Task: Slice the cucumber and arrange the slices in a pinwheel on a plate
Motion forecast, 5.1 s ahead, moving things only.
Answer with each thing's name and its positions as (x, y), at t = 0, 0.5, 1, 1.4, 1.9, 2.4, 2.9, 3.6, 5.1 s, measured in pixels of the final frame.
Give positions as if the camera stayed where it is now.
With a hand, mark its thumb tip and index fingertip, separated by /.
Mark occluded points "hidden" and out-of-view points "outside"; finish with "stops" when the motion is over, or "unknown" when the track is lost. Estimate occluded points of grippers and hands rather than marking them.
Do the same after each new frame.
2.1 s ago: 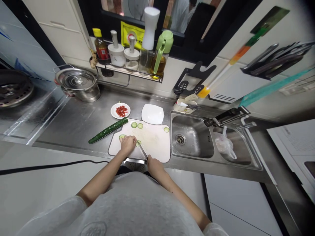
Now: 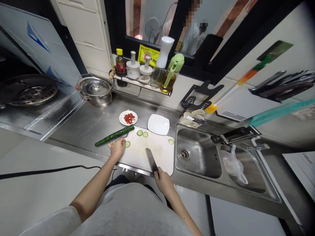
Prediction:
kitchen knife with black handle: (152, 162) (155, 162) (156, 162) (158, 161) (150, 162) (147, 163) (146, 163) (146, 160) (149, 164)
cucumber slice: (145, 134) (145, 134) (146, 136) (147, 138) (141, 149) (141, 149) (141, 149) (141, 149) (132, 145)
left hand: (123, 143)/(125, 142) (137, 140)/(138, 138) (145, 133)/(147, 132) (146, 135)/(147, 135) (138, 145)/(141, 145) (137, 146)/(139, 146) (138, 146)/(139, 147) (137, 146)/(139, 147) (129, 143)/(130, 141)
right hand: (156, 172)/(156, 172) (159, 171)/(158, 172) (161, 172)/(159, 172) (162, 171)/(161, 171) (155, 172)/(154, 173) (151, 171)/(150, 170) (150, 173)/(148, 169) (148, 171)/(147, 166) (153, 173)/(152, 173)

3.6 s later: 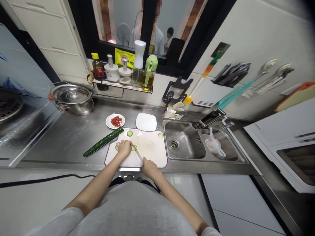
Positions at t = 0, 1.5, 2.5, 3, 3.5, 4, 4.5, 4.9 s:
kitchen knife with black handle: (140, 157) (144, 159) (144, 158) (147, 156) (148, 156) (147, 156) (144, 156) (143, 157)
cucumber slice: (134, 147) (124, 146) (119, 146) stops
cucumber slice: (129, 133) (129, 133) (129, 133) (129, 133) (131, 133) (136, 147) stops
left hand: (130, 146)/(132, 146) (121, 145)/(122, 143) (115, 144)/(117, 143) (129, 134)/(129, 130) (129, 132)/(131, 132) (133, 145)/(135, 143) stops
right hand: (145, 166)/(143, 162) (149, 167)/(149, 167) (150, 165)/(149, 166) (153, 164)/(152, 165) (154, 165)/(153, 166) (152, 164)/(152, 165) (150, 165)/(148, 165) (148, 164)/(147, 164)

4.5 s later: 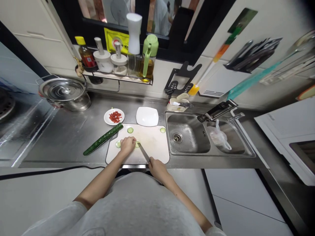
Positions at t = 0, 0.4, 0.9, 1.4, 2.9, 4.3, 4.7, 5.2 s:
kitchen knife with black handle: (145, 154) (145, 154) (144, 153) (144, 155) (149, 155) stops
cucumber slice: (137, 144) (137, 144) (138, 145) (137, 144) (119, 143) hidden (119, 144) (119, 144)
cucumber slice: (130, 130) (130, 130) (130, 130) (130, 130) (130, 130) (131, 130) (131, 131) (137, 142)
left hand: (133, 142)/(135, 141) (133, 142)/(136, 142) (133, 142)/(136, 142) (133, 142)/(136, 142) (117, 143)/(117, 142) (130, 131)/(130, 128) (131, 134)/(131, 133) (136, 141)/(136, 137)
right hand: (151, 163)/(150, 163) (150, 162)/(149, 162) (149, 161)/(147, 160) (151, 164)/(149, 162) (155, 163)/(155, 164) stops

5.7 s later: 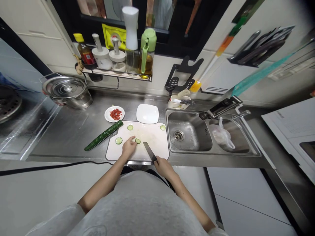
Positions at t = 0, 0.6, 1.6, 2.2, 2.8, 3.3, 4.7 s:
left hand: (135, 143)/(135, 137) (139, 144)/(138, 141) (140, 143)/(138, 141) (139, 143)/(137, 141) (140, 143)/(138, 141) (140, 143)/(139, 141) (129, 131)/(128, 125)
right hand: (156, 161)/(155, 162) (154, 160)/(153, 160) (152, 162)/(150, 160) (152, 161)/(150, 159) (153, 161)/(150, 159) (159, 163)/(157, 161) (158, 155)/(155, 155)

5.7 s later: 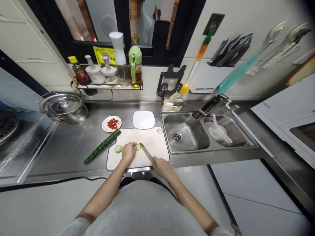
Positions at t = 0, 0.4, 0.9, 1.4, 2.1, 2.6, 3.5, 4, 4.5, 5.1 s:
kitchen knife with black handle: (149, 155) (146, 157) (145, 156) (145, 155) (144, 154) (145, 155) (164, 146) (163, 143) (161, 140) (161, 139)
cucumber slice: (138, 147) (137, 147) (137, 147) (138, 146) (137, 147) (138, 147) (138, 147) (138, 147) (139, 147) (119, 147)
left hand: (136, 146)/(136, 145) (136, 148)/(136, 146) (135, 148)/(136, 145) (136, 148)/(136, 146) (135, 148)/(136, 146) (136, 148)/(136, 146) (135, 148)/(135, 146) (135, 148)/(136, 146) (137, 147)/(136, 146) (118, 146)/(118, 145)
right hand: (154, 161)/(154, 162) (153, 164)/(152, 164) (153, 165)/(151, 165) (152, 163)/(151, 162) (151, 162)/(149, 161) (152, 164)/(150, 162) (163, 149)/(164, 149) (162, 147)/(166, 145) (161, 146)/(166, 144) (159, 143)/(161, 139)

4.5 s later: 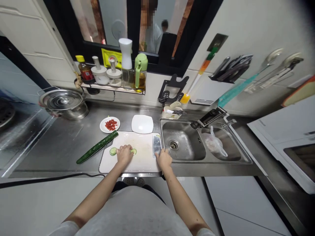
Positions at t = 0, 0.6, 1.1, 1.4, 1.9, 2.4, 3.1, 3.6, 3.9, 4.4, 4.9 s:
white square plate: (142, 124) (142, 124) (142, 124) (142, 124) (143, 125) (144, 123) (139, 150) (136, 154) stops
cucumber slice: (134, 151) (115, 149) (114, 150) hidden hidden hidden (114, 151) (114, 151) (114, 151) (116, 150) (117, 150)
left hand: (132, 151)/(132, 150) (113, 148)/(113, 147) (111, 149)/(112, 149) (121, 139)/(121, 138) (132, 127)/(132, 126) (132, 127)/(133, 125) (122, 155)/(124, 152) (121, 158)/(123, 155) (120, 156)/(122, 152) (115, 152)/(115, 147) (114, 151)/(118, 147)
right hand: (157, 153)/(162, 151) (155, 149)/(157, 145) (151, 148)/(152, 145) (155, 138)/(157, 135) (157, 126)/(155, 126) (155, 128)/(154, 127) (155, 153)/(153, 151) (152, 156)/(150, 154) (153, 156)/(150, 154) (153, 153)/(151, 150) (150, 154)/(148, 151)

